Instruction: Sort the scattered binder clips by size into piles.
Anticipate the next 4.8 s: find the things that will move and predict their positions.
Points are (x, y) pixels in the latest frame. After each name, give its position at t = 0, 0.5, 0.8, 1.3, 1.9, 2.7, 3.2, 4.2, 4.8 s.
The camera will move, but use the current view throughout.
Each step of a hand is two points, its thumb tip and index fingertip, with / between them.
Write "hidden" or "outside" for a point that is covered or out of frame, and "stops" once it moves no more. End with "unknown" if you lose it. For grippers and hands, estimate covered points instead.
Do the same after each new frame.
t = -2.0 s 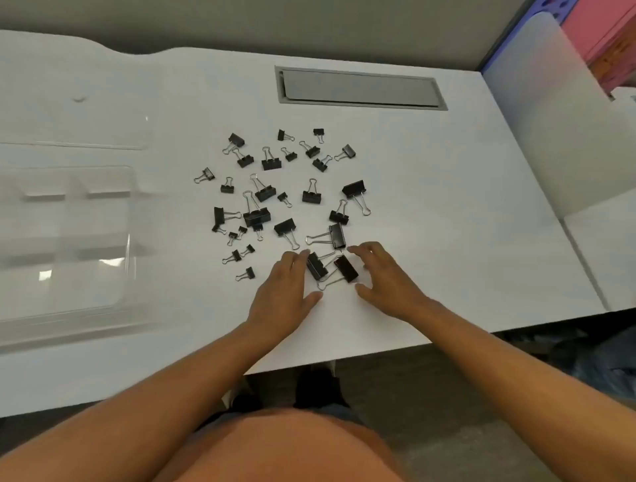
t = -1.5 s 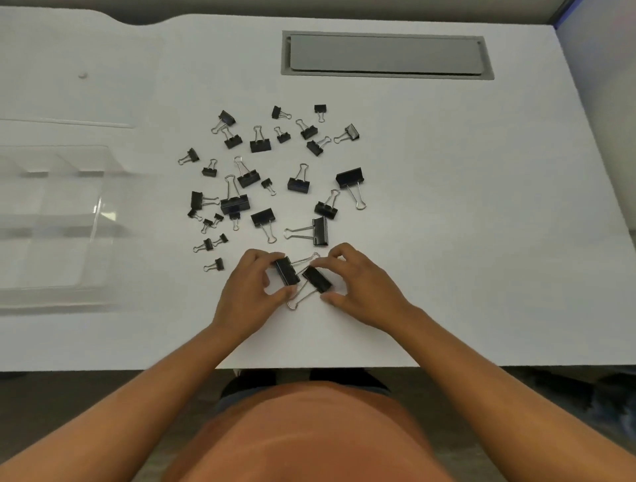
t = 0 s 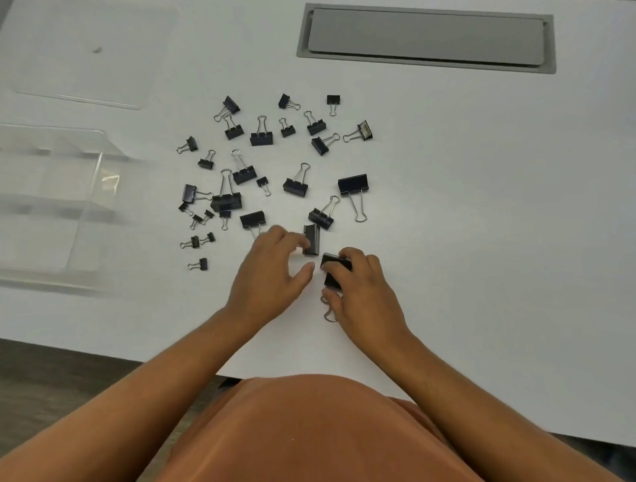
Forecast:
large black binder clip: (334, 261) (393, 243) (419, 233) (447, 233) stops
large black binder clip: (334, 279) (401, 258) (432, 247) (453, 246) stops
large black binder clip: (311, 240) (340, 263) (400, 241) (416, 240) stops
large black binder clip: (353, 185) (353, 185) (353, 185) (353, 185) (365, 191) (441, 215) (449, 207) stops
large black binder clip: (227, 202) (227, 202) (227, 202) (227, 202) (227, 202) (227, 202) (226, 194) (434, 260) (426, 264)
left hand: (310, 263)/(305, 245) (351, 279)/(340, 244) (416, 240)/(394, 231) (395, 236)/(392, 214) (360, 181)/(359, 189) (245, 202)/(218, 187) (232, 196)/(224, 187) (391, 273)/(396, 235) (383, 286)/(383, 263)
right hand: (329, 288)/(327, 266) (396, 268)/(388, 247) (426, 256)/(419, 235) (441, 246)/(448, 226) (365, 203)/(362, 187) (457, 202)/(453, 187) (351, 251)/(343, 233) (416, 278)/(441, 241) (435, 282)/(469, 263)

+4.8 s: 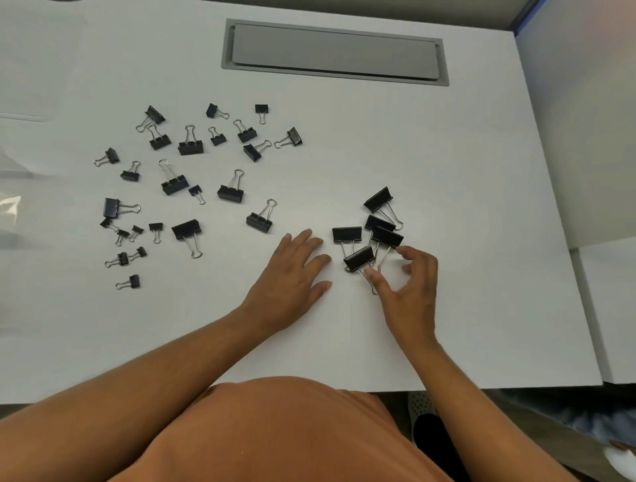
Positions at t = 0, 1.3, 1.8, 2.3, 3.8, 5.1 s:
medium black binder clip: (259, 222) (256, 225) (256, 204) (265, 216) stops
medium black binder clip: (231, 194) (232, 194) (241, 217) (261, 228) stops
medium black binder clip: (186, 230) hidden hidden hidden hidden (244, 230)
left hand: (325, 280)/(323, 259) (230, 209)/(234, 185) (236, 221)/(244, 194) (190, 226)/(200, 209) (248, 224)/(267, 197) (239, 235)/(240, 229)
right hand: (370, 270)/(397, 249) (257, 232)/(252, 217) (258, 211)/(252, 199) (257, 183)/(252, 173) (251, 249)/(280, 198) (252, 245)/(270, 197)

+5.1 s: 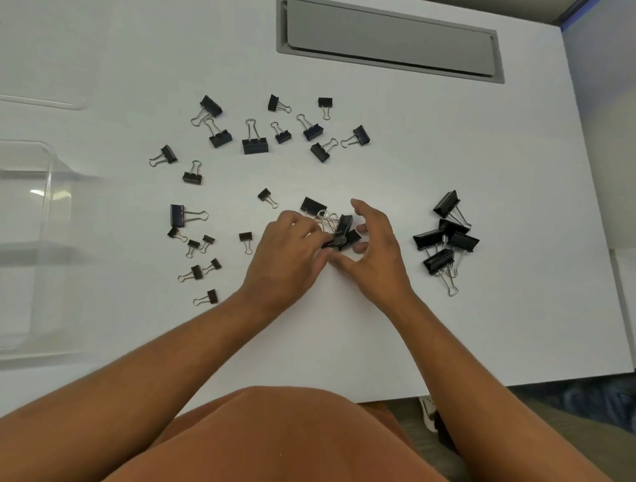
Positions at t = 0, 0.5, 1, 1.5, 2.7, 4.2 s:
medium black binder clip: (351, 238) (351, 238) (351, 238) (351, 238) (369, 232) (450, 162)
medium black binder clip: (334, 241) (328, 244) (328, 244) (328, 244) (351, 236) (428, 162)
medium black binder clip: (313, 207) (313, 207) (313, 207) (313, 207) (343, 204) (427, 129)
medium black binder clip: (255, 145) (255, 145) (286, 190) (318, 238) (337, 227) (420, 147)
left hand: (326, 247)/(323, 238) (284, 179)/(274, 168) (267, 154)/(266, 149) (323, 253)/(320, 230) (347, 244)/(342, 205) (331, 164)/(317, 145)
right hand: (332, 255)/(353, 204) (331, 254)/(348, 204) (328, 252)/(349, 202) (334, 254)/(354, 204) (358, 244)/(351, 209) (372, 153)/(360, 120)

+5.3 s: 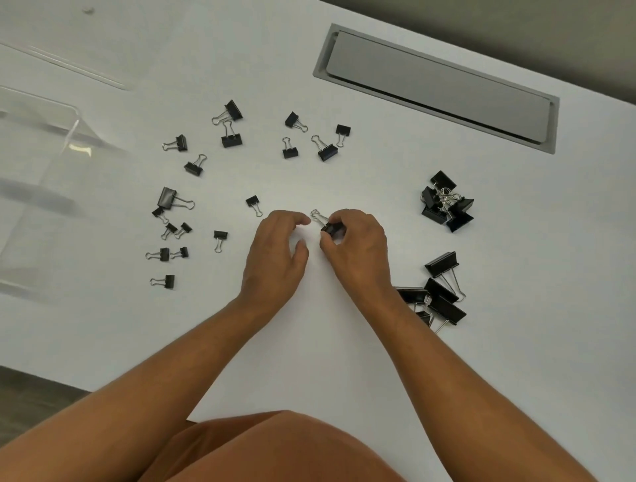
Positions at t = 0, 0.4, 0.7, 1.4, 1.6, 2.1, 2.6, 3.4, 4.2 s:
mid-small black binder clip: (335, 230) (324, 248) (323, 252) (326, 270) (325, 269) (303, 288) (301, 299) (313, 314) (314, 302)
mid-small black binder clip: (327, 152) (327, 152) (327, 152) (323, 250) (311, 265) stops
mid-small black binder clip: (167, 198) (167, 198) (167, 198) (167, 198) (167, 198) (167, 198) (167, 198) (167, 194) (277, 290)
left hand: (298, 243)/(304, 220) (308, 258)/(310, 249) (308, 256)/(306, 244) (312, 278)/(313, 242) (312, 276)/(310, 251) (291, 296)/(289, 283) (218, 256)/(211, 245) (168, 198)/(170, 179) (274, 286)/(282, 284)
right hand: (328, 234)/(330, 226) (317, 257)/(315, 221) (318, 163)/(329, 146) (330, 284)/(325, 251) (328, 279)/(324, 240) (305, 296)/(282, 266) (296, 304)/(282, 256) (317, 317)/(329, 282) (299, 306)/(311, 279)

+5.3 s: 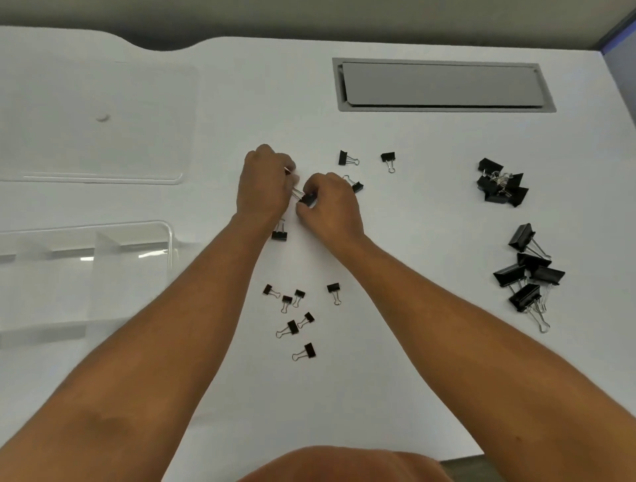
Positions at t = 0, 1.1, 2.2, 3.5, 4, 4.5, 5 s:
mid-small black binder clip: hidden (435, 313) hidden (466, 329) stops
mid-small black binder clip: hidden (401, 314) hidden (428, 333) stops
mid-small black binder clip: (288, 170) (403, 287) hidden (428, 300) stops
mid-small black binder clip: (308, 199) (441, 286) hidden (463, 304) stops
little black binder clip: (293, 327) (293, 327) (293, 327) (299, 353) (330, 348) (361, 272) (348, 265)
little black binder clip: (310, 350) (310, 350) (310, 350) (322, 354) (334, 348) (363, 273) (364, 281)
left hand: (290, 175)/(289, 169) (406, 313)/(396, 282) (324, 364)/(284, 322) (299, 357)/(295, 351) (320, 343)/(309, 336) (296, 324)/(278, 306) (281, 316)/(275, 311)
right hand: (304, 206)/(307, 198) (422, 321)/(414, 278) (351, 316)/(337, 285) (322, 359)/(321, 349) (332, 361)/(326, 341) (369, 277)/(358, 265) (307, 322)/(298, 305)

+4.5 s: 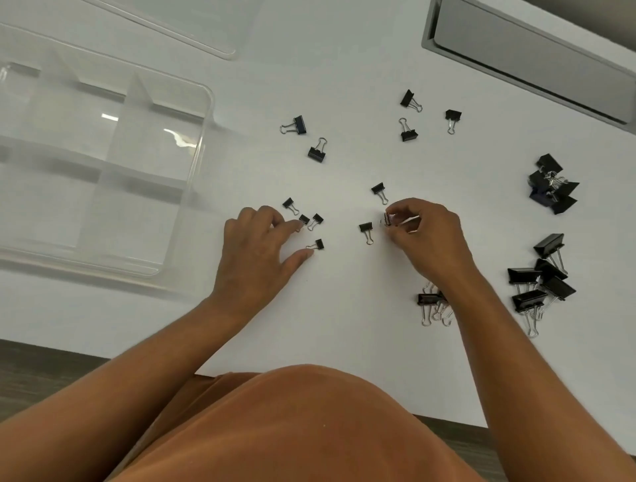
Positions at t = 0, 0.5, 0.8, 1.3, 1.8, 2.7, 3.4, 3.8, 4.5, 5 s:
small black binder clip: (299, 125) (299, 125) (299, 125) (299, 125) (299, 125) (342, 159) (340, 157) (333, 159) (355, 159) hidden
small black binder clip: (316, 154) (316, 154) (316, 154) (316, 154) (316, 154) (336, 173) (335, 172) (337, 174) (366, 166) (443, 138)
little black binder clip: (388, 219) (379, 206) (379, 206) (379, 206) (379, 206) (379, 206) hidden hidden hidden hidden
tiny black binder clip: (320, 244) (320, 242) (320, 227) (304, 233) (310, 243) (310, 243) (310, 243) (310, 243) (310, 243) hidden
left hand: (306, 247)/(294, 224) (293, 235)/(289, 229) (293, 230)/(283, 203) (292, 241)/(297, 211) (323, 180)/(291, 122) (339, 186)/(337, 135) (334, 179)/(334, 136) (334, 181)/(335, 153) (361, 169)/(353, 153) (425, 128)/(421, 126)
right hand: (392, 228)/(386, 213) (317, 249)/(314, 229) (319, 234)/(320, 197) (308, 240)/(302, 226) (356, 229)/(396, 194) (355, 231)/(383, 179) (349, 180)/(355, 149) (345, 182)/(349, 153) (370, 174)/(372, 160) (443, 145)/(446, 135)

